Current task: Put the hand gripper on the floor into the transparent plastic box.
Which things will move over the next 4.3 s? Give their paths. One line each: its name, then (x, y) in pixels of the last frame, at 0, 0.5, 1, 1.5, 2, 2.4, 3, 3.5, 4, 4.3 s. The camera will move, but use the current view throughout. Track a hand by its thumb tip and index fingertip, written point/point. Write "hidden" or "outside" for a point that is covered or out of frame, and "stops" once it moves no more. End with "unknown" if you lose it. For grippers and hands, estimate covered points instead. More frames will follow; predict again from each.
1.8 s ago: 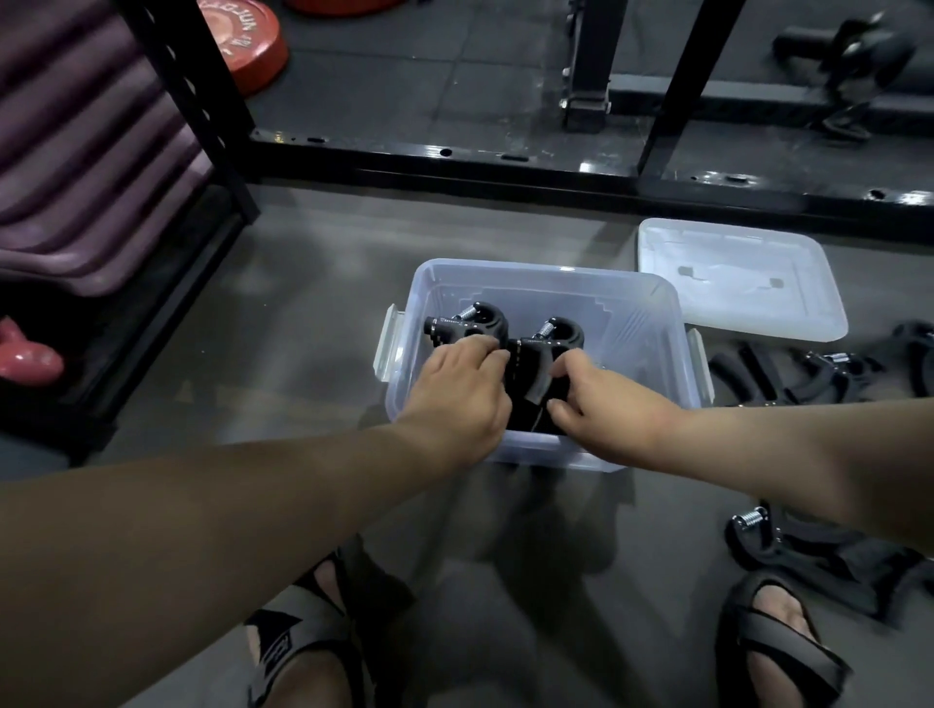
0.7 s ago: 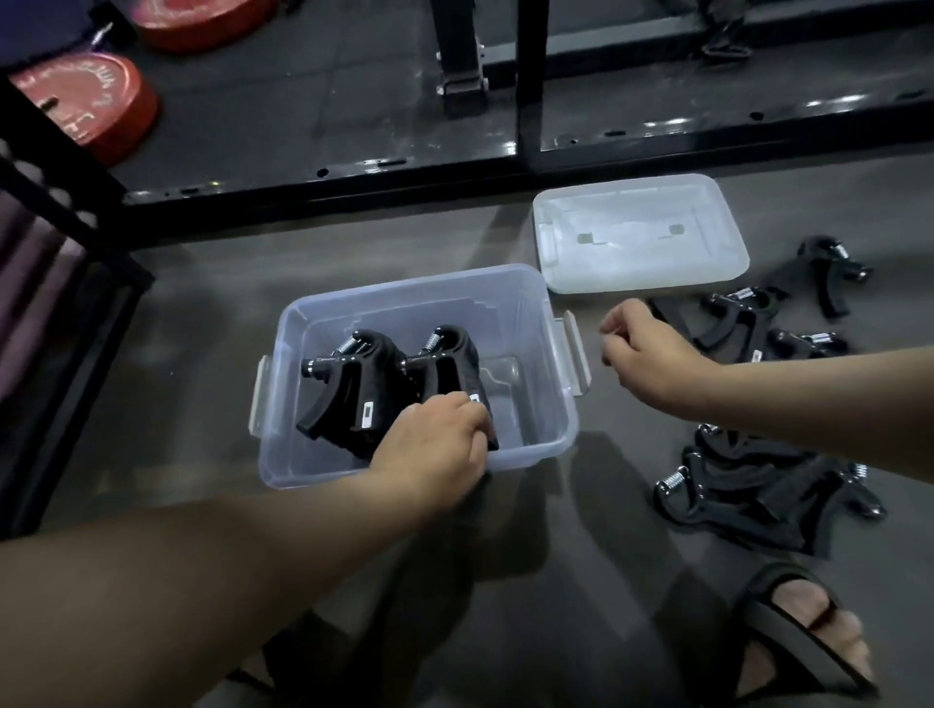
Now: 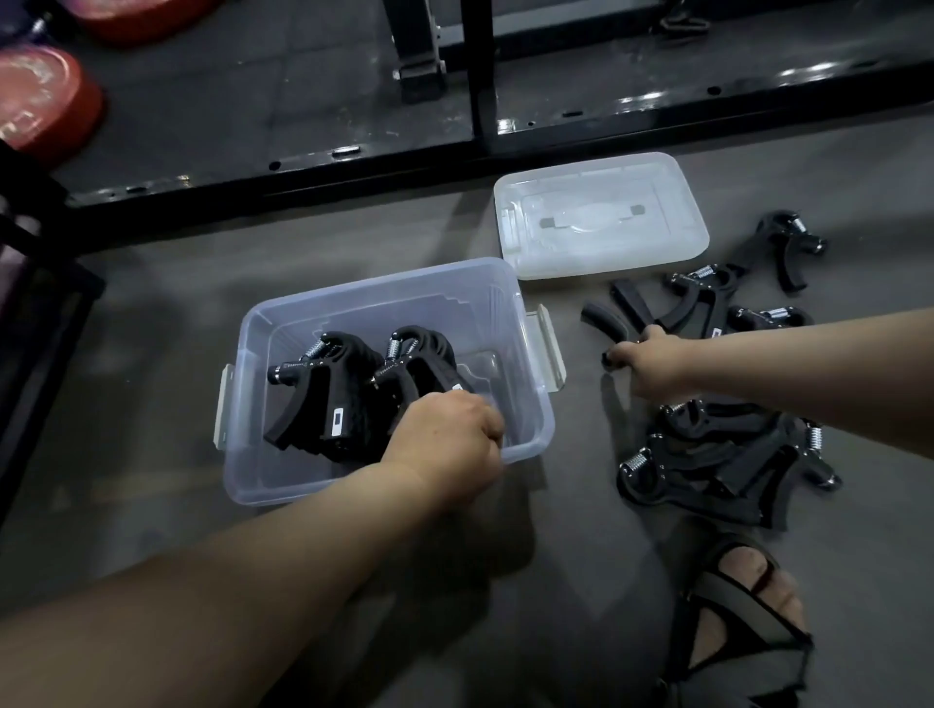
transparent plastic box: (387, 380) (422, 373) (453, 355) (465, 326) stops
black hand gripper: (628, 327) (630, 327) (637, 324) (641, 359) (645, 393) (658, 358) (584, 207) (511, 296) (492, 319) (491, 319)
left hand: (485, 437)/(496, 444) (523, 449)/(518, 458) (560, 426)/(552, 436) (572, 385)/(567, 395) (568, 366)/(569, 376) (497, 387)/(495, 375) (468, 385)/(465, 374) (467, 388)/(465, 371) (467, 384)/(459, 380) (466, 385)/(457, 385)
right hand: (640, 375)/(609, 358) (660, 389)/(609, 364) (661, 377)/(637, 361) (635, 364)/(615, 323) (614, 367)/(618, 347) (630, 369)/(650, 340) (612, 163)/(622, 179) (523, 265)/(519, 285) (498, 314)/(499, 323) (508, 336)/(540, 343)

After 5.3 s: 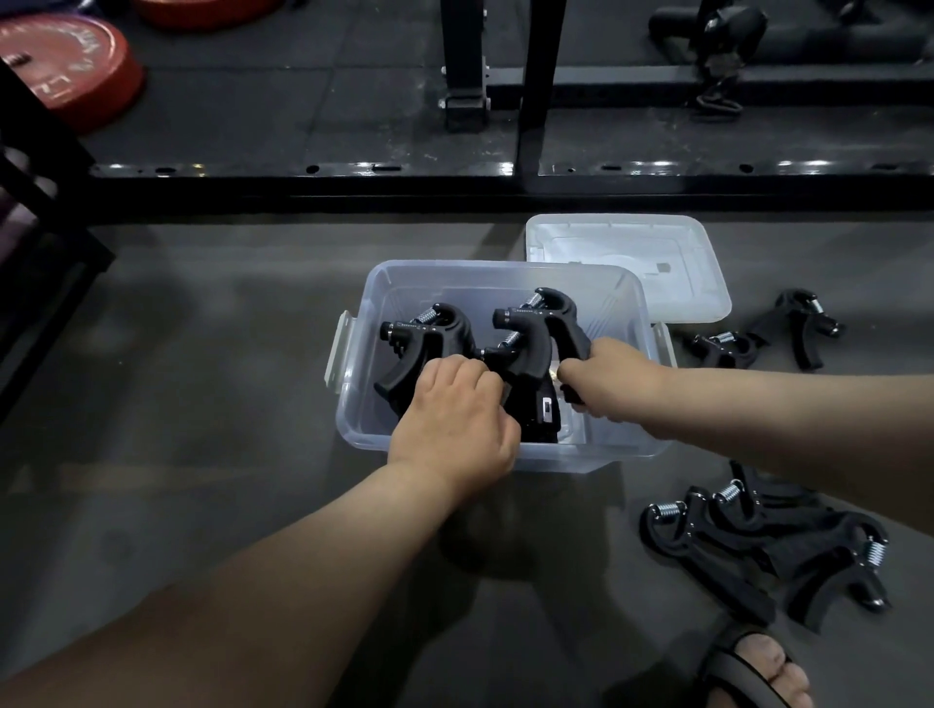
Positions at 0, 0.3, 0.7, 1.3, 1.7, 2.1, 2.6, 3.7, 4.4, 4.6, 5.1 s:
black hand gripper: (546, 336) (520, 365) (527, 358) (527, 354) (526, 359) (529, 357) (527, 359) (513, 357) (518, 356) (519, 355) (622, 354)
left hand: (503, 412)/(491, 405) (498, 405)/(483, 419) (521, 392)/(487, 359) (502, 384)/(495, 372) (519, 393)/(487, 388) (518, 391)/(491, 385) (519, 392)/(480, 394) (466, 382)/(446, 369) (512, 393)/(494, 380) (488, 385)/(488, 375) (477, 403)/(478, 365)
right hand: (570, 372)/(569, 391) (541, 389)/(551, 407) (540, 372)/(560, 389) (552, 365)/(565, 385) (531, 381)/(550, 380) (531, 386)/(556, 383) (537, 377)/(551, 376) (523, 382)/(545, 376) (530, 377)/(541, 381) (535, 369)/(542, 379) (567, 401)/(572, 381)

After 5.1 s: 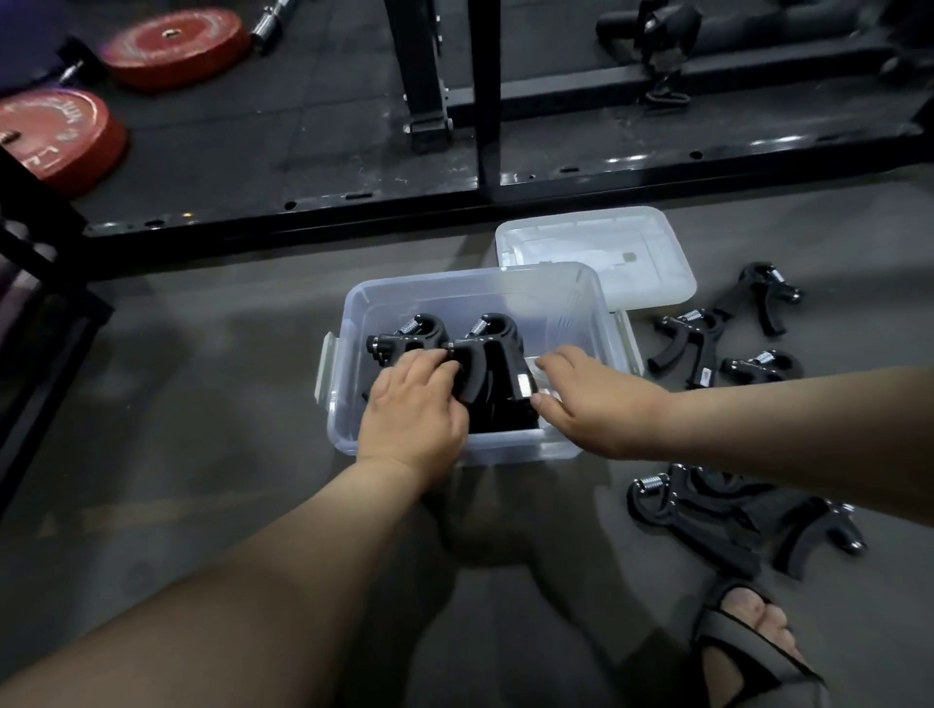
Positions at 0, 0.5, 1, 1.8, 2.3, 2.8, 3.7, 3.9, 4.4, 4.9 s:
transparent plastic box: (479, 363) (479, 363) (508, 342) (539, 334) stops
black hand gripper: (683, 517) (683, 517) (678, 518) (680, 486) (653, 402) (523, 303) (473, 324) stops
left hand: (453, 401)/(452, 367) (461, 405)/(461, 367) (484, 396)/(491, 348) (521, 380)/(520, 332) (530, 375)/(524, 330) (455, 354)/(456, 338) (476, 353)/(448, 320) (472, 354)/(446, 314) (460, 352)/(452, 305) (463, 357)/(461, 317)
right hand: (533, 389)/(539, 371) (689, 446)/(671, 423) (681, 545)/(656, 473) (704, 508)/(676, 473) (664, 371)/(599, 371) (542, 284)/(524, 292) (474, 330)/(492, 325) (482, 328)/(502, 332) (482, 326)/(500, 330) (470, 349)/(489, 336)

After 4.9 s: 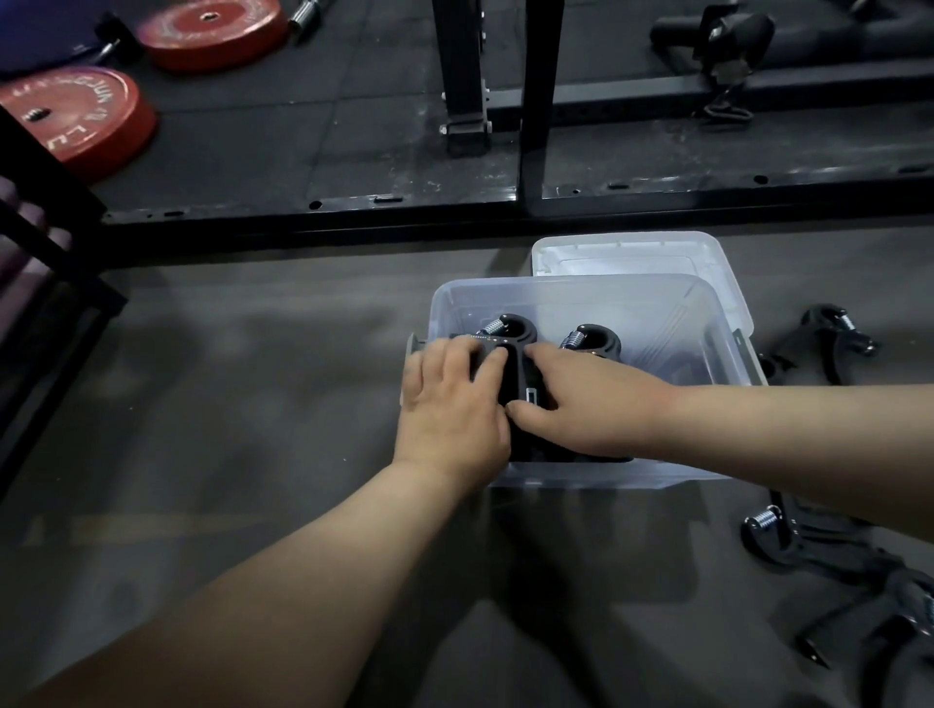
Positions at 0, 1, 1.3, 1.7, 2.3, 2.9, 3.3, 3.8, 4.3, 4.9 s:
transparent plastic box: (584, 380) (591, 378) (597, 371) (595, 366) stops
black hand gripper: (591, 346) (599, 378) (608, 357) (608, 357) (608, 357) (608, 357) (608, 357) (608, 357) (608, 357) hidden
black hand gripper: (509, 365) (509, 357) (508, 344) stops
black hand gripper: (806, 547) (806, 547) (806, 547) (806, 547) (784, 544) (701, 522) (692, 520) (807, 409) (647, 321) (604, 353)
black hand gripper: (886, 613) (886, 613) (886, 613) (886, 613) (886, 613) (887, 652) (862, 645) stops
left hand: (497, 404)/(496, 354) (514, 415)/(519, 368) (589, 445)/(604, 397) (648, 430)/(637, 398) (653, 424)/(644, 394) (656, 422)/(646, 392) (655, 424)/(644, 394) (653, 428)/(640, 400) (606, 429)/(591, 410) (587, 426)/(576, 408)
right hand: (507, 399)/(528, 381) (636, 365)/(618, 352) (698, 345)/(678, 331) (787, 383)/(774, 367) (796, 573)/(755, 500) (735, 514)/(750, 475) (689, 556)/(720, 536) (807, 431)/(810, 436) (661, 331)/(662, 342) (630, 366)/(627, 351)

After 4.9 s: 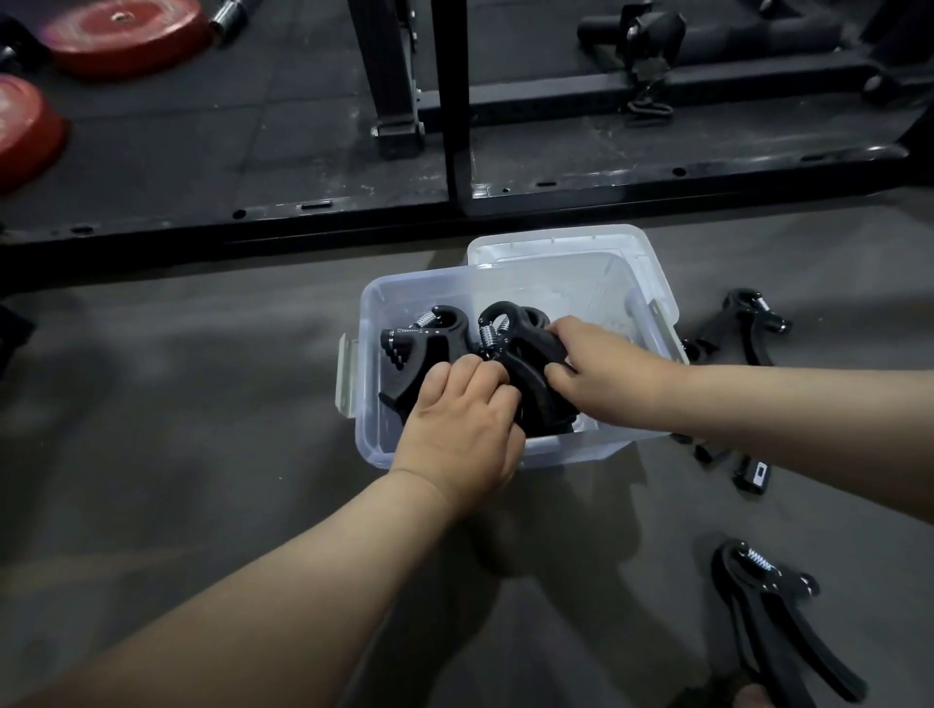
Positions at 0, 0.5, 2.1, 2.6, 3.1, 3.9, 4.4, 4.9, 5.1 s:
left hand: (508, 425)/(500, 408) (509, 423)/(498, 402) (525, 401)/(519, 364) (522, 397)/(518, 365) (524, 401)/(520, 365) (523, 402)/(513, 364) stops
right hand: (548, 362)/(547, 347) (564, 342)/(568, 352) (545, 356)/(545, 334) (537, 370)/(548, 334) (536, 386)/(544, 323) (535, 390)/(540, 323) (542, 392)/(540, 324) stops

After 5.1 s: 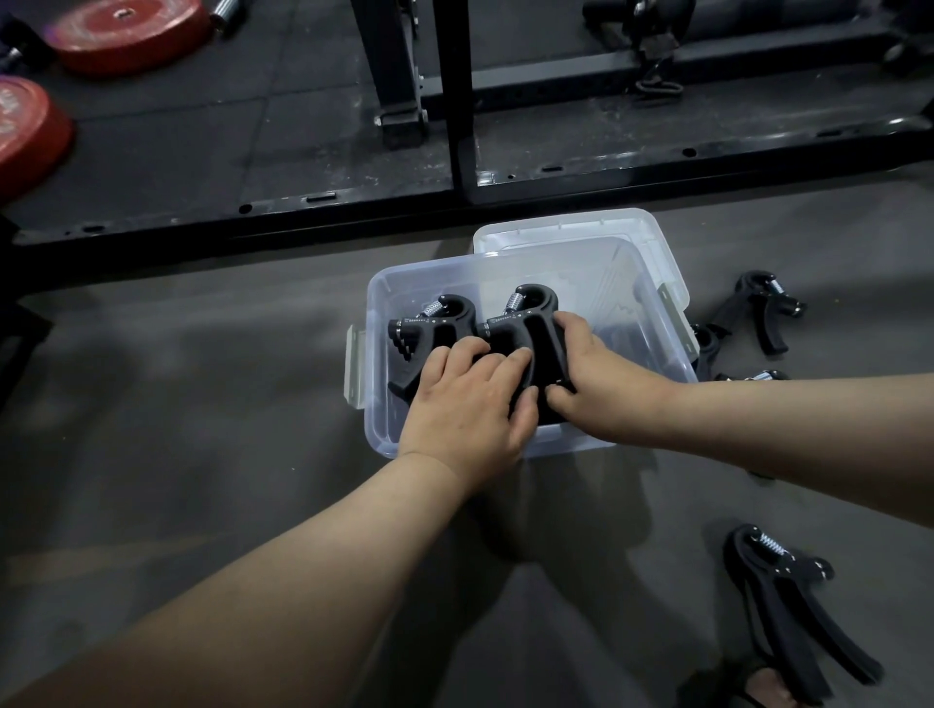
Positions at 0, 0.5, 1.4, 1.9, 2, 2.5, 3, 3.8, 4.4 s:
black hand gripper: (530, 333) (536, 336) (565, 328) (565, 328) (565, 328) (565, 328) (565, 328) (565, 328) hidden
black hand gripper: (754, 378) (754, 378) (754, 378) (767, 409) (766, 406) (758, 462) (741, 449) (642, 295) (573, 324)
left hand: (529, 390)/(516, 354) (524, 386)/(517, 353) (549, 381)/(543, 345) (550, 382)/(546, 347) (548, 382)/(545, 346) (548, 382)/(544, 345) (548, 383)/(545, 345) (547, 383)/(543, 348) (546, 388)/(530, 364)
right hand: (548, 385)/(545, 315) (557, 399)/(567, 322) (746, 315)/(727, 286) (706, 461)/(704, 395) (712, 444)/(710, 402) (715, 445)/(737, 421) (727, 482)/(764, 421) (614, 302)/(631, 270) (583, 320)/(591, 306)

